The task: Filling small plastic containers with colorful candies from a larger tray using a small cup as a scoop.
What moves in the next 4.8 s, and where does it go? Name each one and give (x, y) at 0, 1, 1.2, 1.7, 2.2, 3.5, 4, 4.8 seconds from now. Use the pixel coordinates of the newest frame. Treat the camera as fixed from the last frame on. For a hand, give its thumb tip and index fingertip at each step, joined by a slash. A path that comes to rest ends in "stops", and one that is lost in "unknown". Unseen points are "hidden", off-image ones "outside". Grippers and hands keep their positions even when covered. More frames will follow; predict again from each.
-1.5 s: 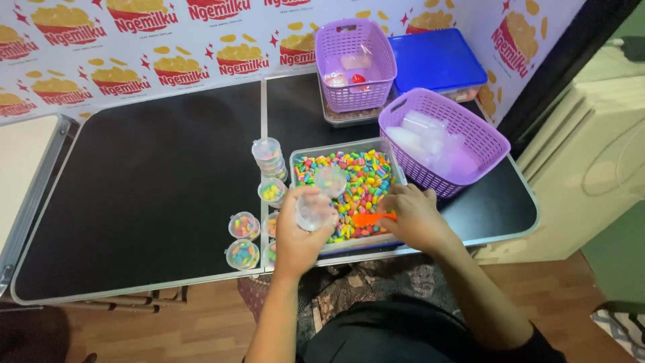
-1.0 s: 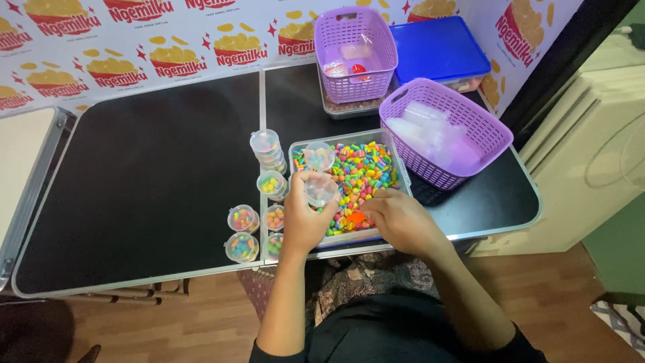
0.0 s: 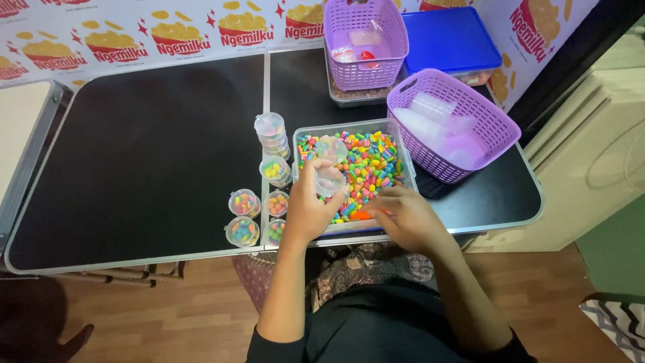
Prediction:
small clear plastic cup with hinged lid: (329, 180) (336, 186) (340, 188) (328, 177) (331, 182) (332, 187) stops
small orange plastic scoop: (365, 214) (366, 188) (352, 190) (374, 190) (368, 188) (363, 190) (382, 193) (379, 201)
left hand: (347, 189)/(330, 166) (353, 198)/(342, 167) (353, 202)/(347, 171) (343, 187)/(333, 157) (348, 192)/(336, 164) (349, 199)/(339, 171) stops
right hand: (372, 213)/(364, 212) (368, 185)/(362, 185) (362, 193)/(354, 192) (376, 191)/(375, 188) (369, 192)/(374, 191) (365, 192)/(367, 194) (382, 193)/(383, 192) (378, 198)/(380, 204)

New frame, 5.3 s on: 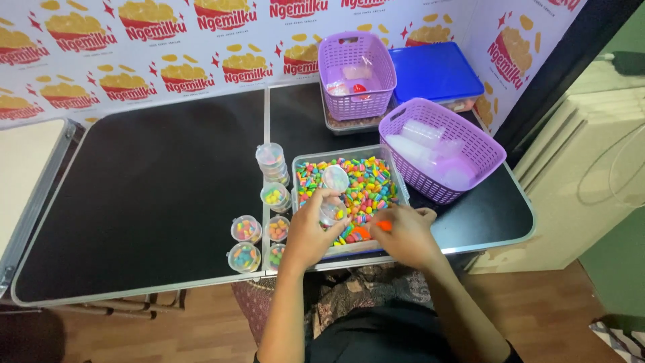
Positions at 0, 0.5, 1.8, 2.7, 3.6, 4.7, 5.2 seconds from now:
small orange plastic scoop: (371, 230) (371, 226) (374, 232) (370, 231) (374, 216) (364, 206) (352, 220)
left hand: (350, 221)/(339, 196) (351, 223)/(340, 196) (348, 225)/(346, 211) (345, 224)/(342, 186) (345, 225)/(332, 183) (353, 223)/(325, 179) (349, 233)/(332, 184)
right hand: (368, 226)/(373, 234) (371, 219)/(378, 235) (375, 236)/(375, 234) (369, 230)/(368, 233) (371, 214)/(373, 221) (360, 204)/(367, 211) (345, 217)/(352, 224)

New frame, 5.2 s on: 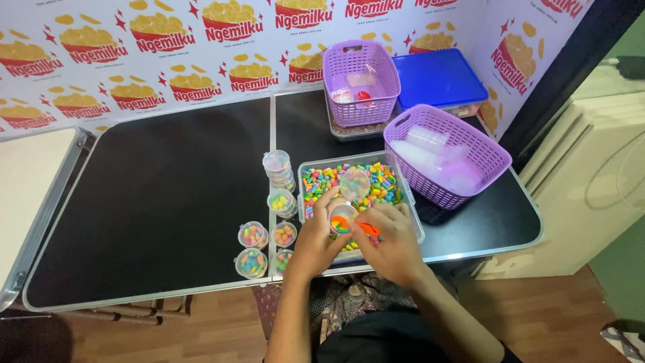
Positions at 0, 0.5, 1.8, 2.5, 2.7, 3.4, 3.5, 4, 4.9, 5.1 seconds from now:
small orange plastic scoop: (358, 226) (357, 223) (371, 226) (365, 232) (356, 230) (362, 231) (368, 227) (380, 218) (377, 225) (378, 226)
right hand: (351, 223)/(358, 229) (357, 220)/(359, 226) (369, 221)/(378, 233) (361, 229)/(370, 237) (354, 233)/(352, 229) (359, 235)/(361, 233) (367, 233)/(367, 231) (370, 224)/(375, 224) (378, 224)/(379, 226) (381, 225)/(380, 226)

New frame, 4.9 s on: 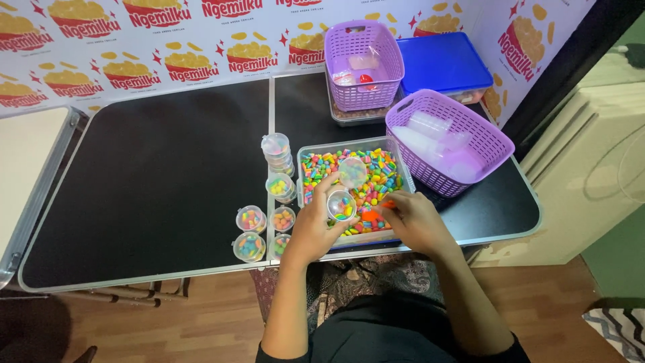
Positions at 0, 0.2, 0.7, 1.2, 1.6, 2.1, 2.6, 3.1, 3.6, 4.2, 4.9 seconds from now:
small orange plastic scoop: (377, 211) (378, 212) (379, 214) (388, 202) (355, 208) (381, 203) (371, 207) (365, 219) (374, 211) (359, 193) (344, 189)
right hand: (379, 209)/(379, 211) (381, 210)/(380, 212) (381, 214)/(384, 218) (385, 197)/(388, 212) (351, 205)/(354, 206) (384, 201)/(384, 205) (376, 205)/(377, 206) (365, 216)/(364, 221) (375, 208)/(384, 225) (356, 182)/(377, 208) (340, 177)/(357, 201)

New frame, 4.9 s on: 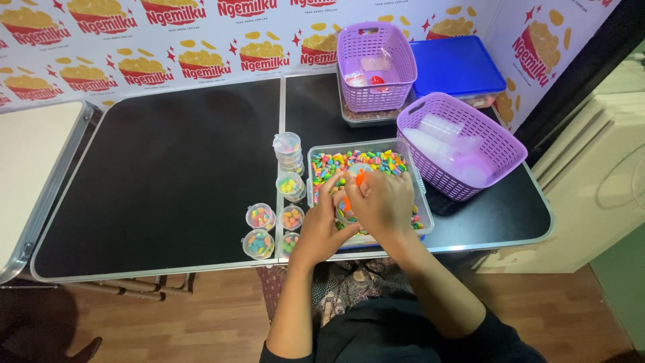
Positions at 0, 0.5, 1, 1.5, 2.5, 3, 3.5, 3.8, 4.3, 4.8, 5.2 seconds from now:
small orange plastic scoop: (354, 190) (357, 191) (358, 193) (368, 196) (364, 202) (365, 202) (364, 202) (366, 202) (395, 192) (381, 203) (378, 214)
right hand: (350, 178)/(366, 202) (354, 176)/(371, 204) (358, 178)/(371, 205) (367, 183)/(382, 209) (364, 202)/(357, 197) (364, 203)/(354, 200) (364, 204)/(354, 201) (367, 203)/(360, 199) (395, 200)/(391, 186) (384, 207)/(381, 205) (382, 214)/(377, 212)

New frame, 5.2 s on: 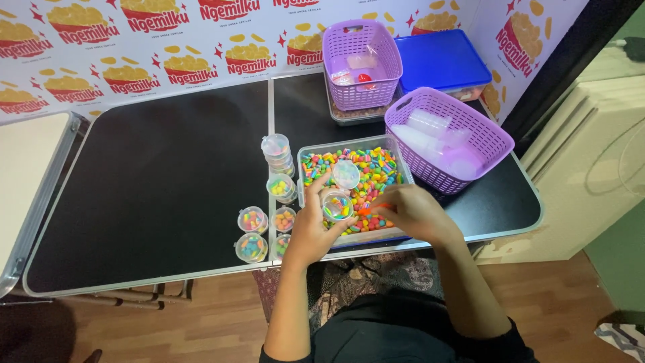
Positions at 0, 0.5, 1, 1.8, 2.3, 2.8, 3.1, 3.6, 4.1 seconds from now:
small orange plastic scoop: (371, 210) (374, 211) (374, 215) (382, 181) (363, 205) (364, 210) (358, 211) (355, 211) (352, 213)
left hand: (357, 220)/(329, 173) (359, 220)/(331, 173) (358, 221)/(331, 174) (358, 224)/(345, 178) (358, 222)/(339, 175) (363, 221)/(338, 176) (362, 223)/(341, 177) (359, 222)/(333, 178) (358, 224)/(332, 179)
right hand: (375, 210)/(369, 209) (380, 211)/(371, 211) (382, 208)/(376, 210) (391, 187)/(384, 181) (375, 207)/(372, 203) (366, 211)/(367, 209) (360, 209)/(362, 213) (359, 208)/(367, 217) (355, 210)/(364, 220)

